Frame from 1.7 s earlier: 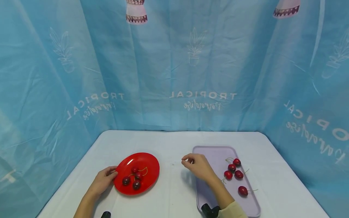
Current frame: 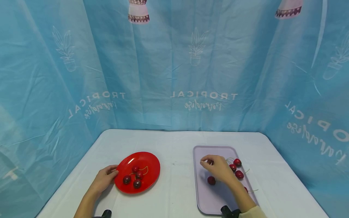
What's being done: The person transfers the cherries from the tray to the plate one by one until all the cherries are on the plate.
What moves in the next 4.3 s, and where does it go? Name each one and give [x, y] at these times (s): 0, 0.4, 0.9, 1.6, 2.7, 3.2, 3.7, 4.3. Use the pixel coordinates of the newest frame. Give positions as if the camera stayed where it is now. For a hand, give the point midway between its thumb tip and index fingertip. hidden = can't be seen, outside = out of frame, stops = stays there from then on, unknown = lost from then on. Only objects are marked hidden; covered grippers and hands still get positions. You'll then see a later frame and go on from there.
dark red cherry: [212, 180] [212, 180] [212, 180] [212, 180] [211, 176] [205, 174] [191, 166] [181, 166]
right hand: [201, 163] [206, 165] [213, 168] [222, 176] [222, 176] [215, 173] [201, 167] [191, 166]

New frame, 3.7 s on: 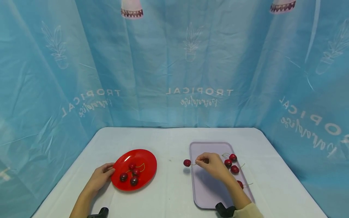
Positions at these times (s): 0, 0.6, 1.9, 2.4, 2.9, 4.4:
dark red cherry: [187, 163] [178, 163] [160, 165] [153, 168] [146, 172] [141, 175]
right hand: [197, 163] [188, 163] [168, 163] [160, 165] [153, 169] [159, 171]

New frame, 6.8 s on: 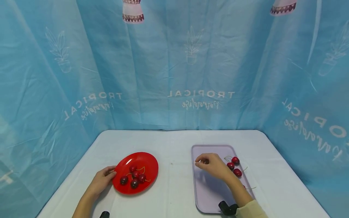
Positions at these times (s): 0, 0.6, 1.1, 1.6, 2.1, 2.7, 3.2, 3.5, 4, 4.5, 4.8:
right hand: [196, 164] [205, 164] [214, 164] [222, 164] [229, 165] [242, 165] [246, 169] [248, 167] [244, 166] [241, 164] [241, 165]

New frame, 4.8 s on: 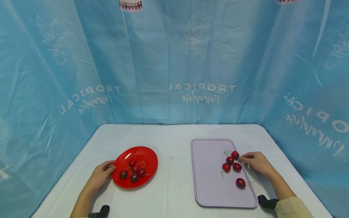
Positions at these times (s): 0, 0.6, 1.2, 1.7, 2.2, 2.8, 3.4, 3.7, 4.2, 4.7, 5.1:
dark red cherry: [237, 167] [237, 167] [237, 167] [239, 167] [239, 168] [241, 165] [232, 153] [227, 150] [217, 149] [208, 149] [200, 150]
right hand: [241, 160] [240, 159] [239, 160] [240, 161] [242, 160] [241, 153] [234, 144] [229, 142] [219, 140] [209, 140] [201, 141]

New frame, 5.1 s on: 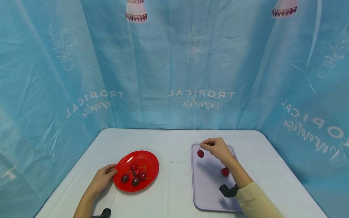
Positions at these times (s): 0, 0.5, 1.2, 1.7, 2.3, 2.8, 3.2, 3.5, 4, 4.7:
dark red cherry: [201, 154] [192, 155] [184, 156] [176, 158] [165, 160] [157, 160] [151, 163] [148, 166] [149, 166] [151, 172]
right hand: [202, 145] [193, 146] [184, 149] [175, 151] [165, 152] [157, 152] [150, 155] [148, 159] [153, 160] [166, 157]

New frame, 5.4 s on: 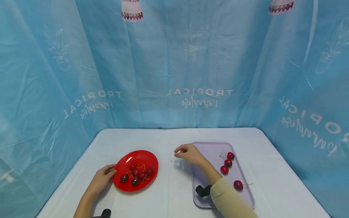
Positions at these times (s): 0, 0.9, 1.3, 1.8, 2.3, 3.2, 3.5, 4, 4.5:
pair of red cherries: [230, 159] [230, 159] [230, 159] [230, 159] [230, 159] [230, 159] [228, 160] [225, 160] [220, 156]
right hand: [176, 155] [192, 151] [198, 149] [207, 148] [216, 147] [221, 154] [222, 156] [223, 154] [219, 147]

